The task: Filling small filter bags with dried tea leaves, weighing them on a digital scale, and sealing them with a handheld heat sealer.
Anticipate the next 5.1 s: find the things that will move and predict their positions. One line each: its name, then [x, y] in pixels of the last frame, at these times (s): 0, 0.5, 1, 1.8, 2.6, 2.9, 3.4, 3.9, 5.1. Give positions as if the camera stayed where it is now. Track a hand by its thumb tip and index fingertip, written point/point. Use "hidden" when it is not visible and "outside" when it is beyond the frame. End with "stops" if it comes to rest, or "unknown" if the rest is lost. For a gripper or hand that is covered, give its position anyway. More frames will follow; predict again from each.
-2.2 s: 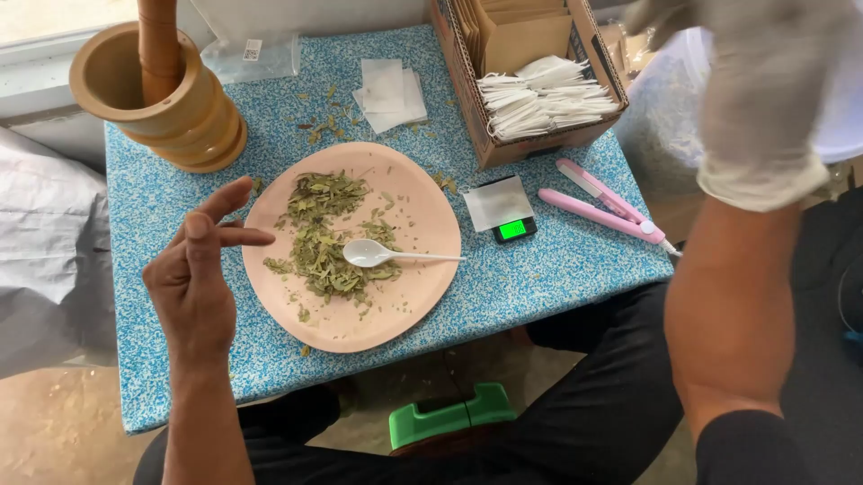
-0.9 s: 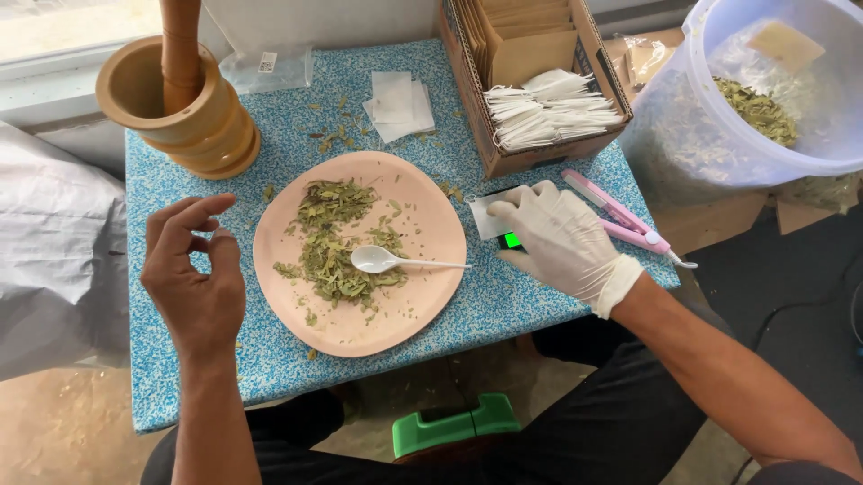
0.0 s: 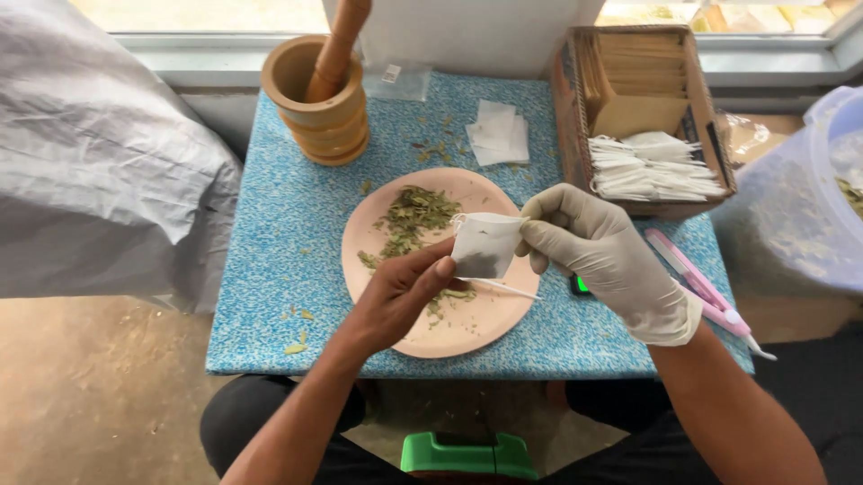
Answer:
white filter bag filled with tea: [484, 247] [450, 227] [454, 236] [459, 256] [427, 233] [442, 248] [448, 252] [453, 259] [456, 289]
pink handheld heat sealer: [699, 287] [699, 287] [699, 287] [699, 287] [683, 278] [615, 265] [490, 247] [496, 249] [499, 283]
left hand: [450, 263]/[474, 233] [428, 237]/[450, 222] [439, 245]/[453, 231] [462, 265]/[459, 254] [433, 244]/[415, 210] [449, 254]/[438, 207] [450, 261]/[450, 223] [461, 263]/[464, 242] [425, 252]/[426, 239]
right hand: [522, 229]/[520, 218] [473, 239]/[459, 203] [480, 235]/[477, 211] [475, 236]/[467, 223] [678, 300]/[695, 276] [611, 289]/[599, 279] [497, 273]/[486, 231] [503, 274]/[496, 233] [513, 300]/[497, 273]

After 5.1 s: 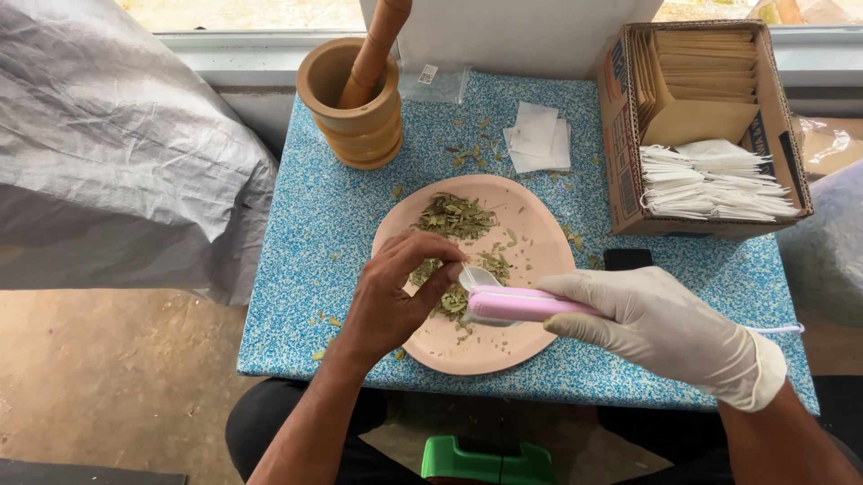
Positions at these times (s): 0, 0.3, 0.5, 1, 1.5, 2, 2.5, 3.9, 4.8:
white filter bag filled with tea: [491, 314] [500, 278] [502, 279] [501, 285] [502, 287] [497, 277] [496, 278] [493, 291] [493, 291]
pink handheld heat sealer: [537, 306] [546, 267] [542, 266] [531, 275] [534, 272] [527, 281] [526, 281] [526, 274] [526, 273]
left hand: [460, 271]/[461, 259] [447, 261]/[459, 251] [487, 286]/[490, 258] [484, 282]/[488, 261] [486, 283]/[493, 265] [488, 290]/[490, 276] [490, 288]/[491, 277] [489, 287]/[494, 266] [493, 284]/[494, 267]
right hand: [552, 327]/[534, 295] [568, 277]/[532, 273] [561, 277]/[524, 270] [537, 301]/[521, 257] [539, 299]/[528, 257] [537, 309]/[531, 259] [532, 306]/[529, 256] [532, 299]/[524, 252] [521, 288]/[517, 254]

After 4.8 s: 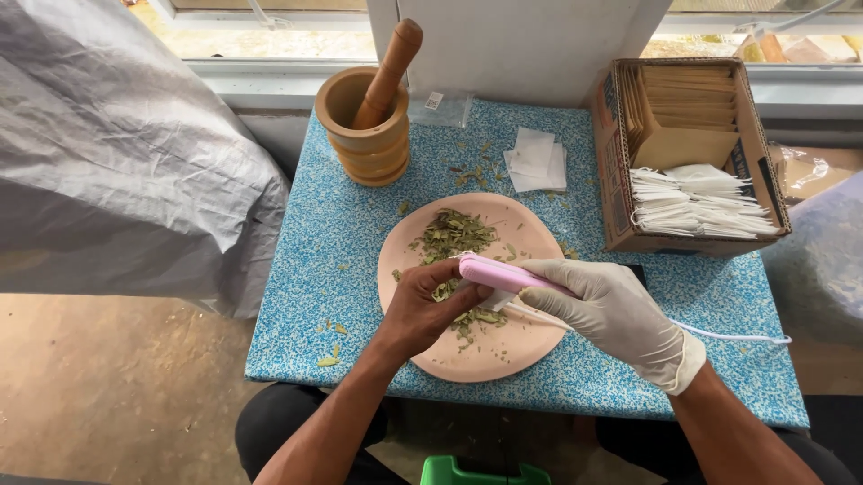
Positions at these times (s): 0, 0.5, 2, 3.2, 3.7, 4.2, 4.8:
white filter bag filled with tea: [491, 296] [497, 305] [504, 311] [670, 136] [655, 183] hidden hidden
pink handheld heat sealer: [522, 280] [530, 289] [737, 322] stops
left hand: [491, 290]/[492, 275] [497, 297]/[498, 285] [499, 322]/[499, 314] [460, 271]/[464, 243] [413, 238]/[420, 216] [402, 234]/[409, 215] [390, 231]/[396, 213]
right hand: [517, 293]/[514, 264] [528, 305]/[523, 270] [514, 358]/[482, 289] [695, 129]/[698, 118] [637, 173]/[644, 174] [540, 188]/[537, 159] [543, 194]/[544, 177]

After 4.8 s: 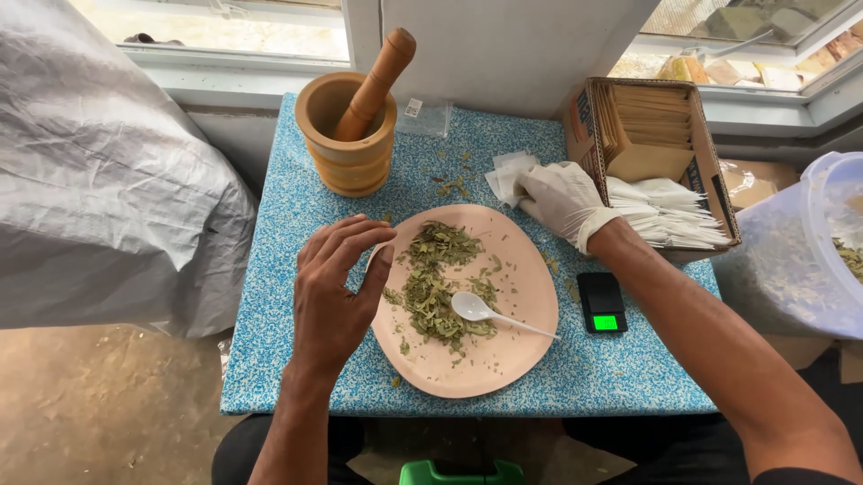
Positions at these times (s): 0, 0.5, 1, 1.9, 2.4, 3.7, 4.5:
empty white filter bag with string: [512, 175] [514, 176] [528, 172] [487, 293] [504, 304] stops
left hand: [388, 250]/[395, 232] [394, 251]/[402, 236] [393, 251]/[401, 236] [484, 298]/[486, 286] [490, 311]/[505, 290] [488, 306]/[493, 288] [488, 306]/[496, 279]
right hand: [518, 201]/[519, 185] [521, 202]/[532, 190] [538, 173]/[535, 165] [534, 281]/[520, 240] [529, 303]/[510, 280] [518, 313]/[503, 306] [512, 303]/[519, 300]

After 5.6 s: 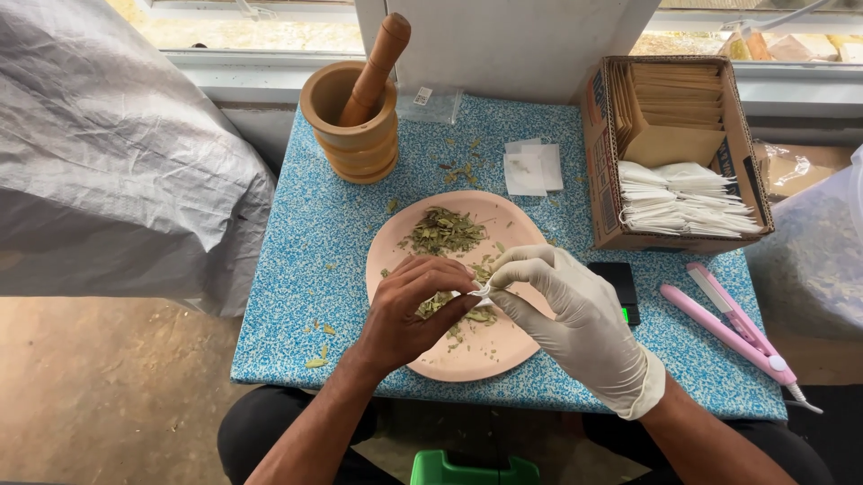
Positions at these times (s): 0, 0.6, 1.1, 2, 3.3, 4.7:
empty white filter bag with string: [483, 292] [484, 297] [476, 292] [468, 300] [471, 297] [381, 264]
left hand: [476, 296]/[477, 289] [466, 290]/[467, 285] [450, 282]/[449, 279] [463, 287]/[470, 278] [488, 324]/[493, 243] [415, 287]/[399, 248]
right hand: [495, 293]/[490, 285] [495, 302]/[497, 281] [500, 293]/[502, 271] [490, 313]/[489, 283] [495, 298]/[479, 297] [516, 285]/[506, 275]

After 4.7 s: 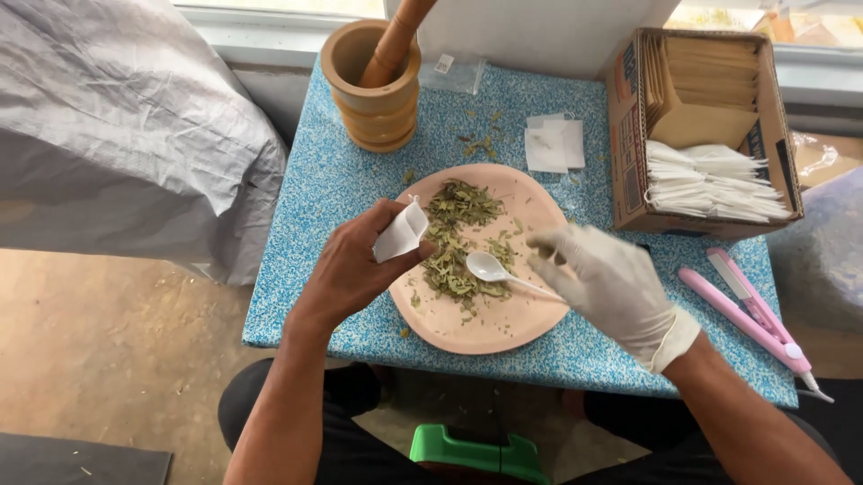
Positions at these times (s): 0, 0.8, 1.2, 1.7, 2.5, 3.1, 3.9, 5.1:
empty white filter bag with string: [401, 232] [409, 247] [432, 251] [424, 256] [434, 261] [421, 262] [417, 269] [438, 266]
white plastic spoon: [504, 275] [526, 307] [501, 303] [489, 291] [512, 274] [524, 263] [520, 192] [496, 274]
left hand: [435, 256]/[419, 217] [417, 271]/[412, 242] [431, 277]/[434, 250] [436, 279]/[434, 257] [440, 290]/[445, 255] [425, 289]/[431, 259] [421, 293]/[418, 268] [456, 295]/[451, 274]
right hand: [536, 261]/[525, 250] [559, 309]/[544, 299] [530, 300]/[526, 302] [518, 289]/[511, 291] [541, 277]/[526, 265] [555, 265]/[535, 252] [551, 193]/[538, 187] [512, 273]/[500, 267]

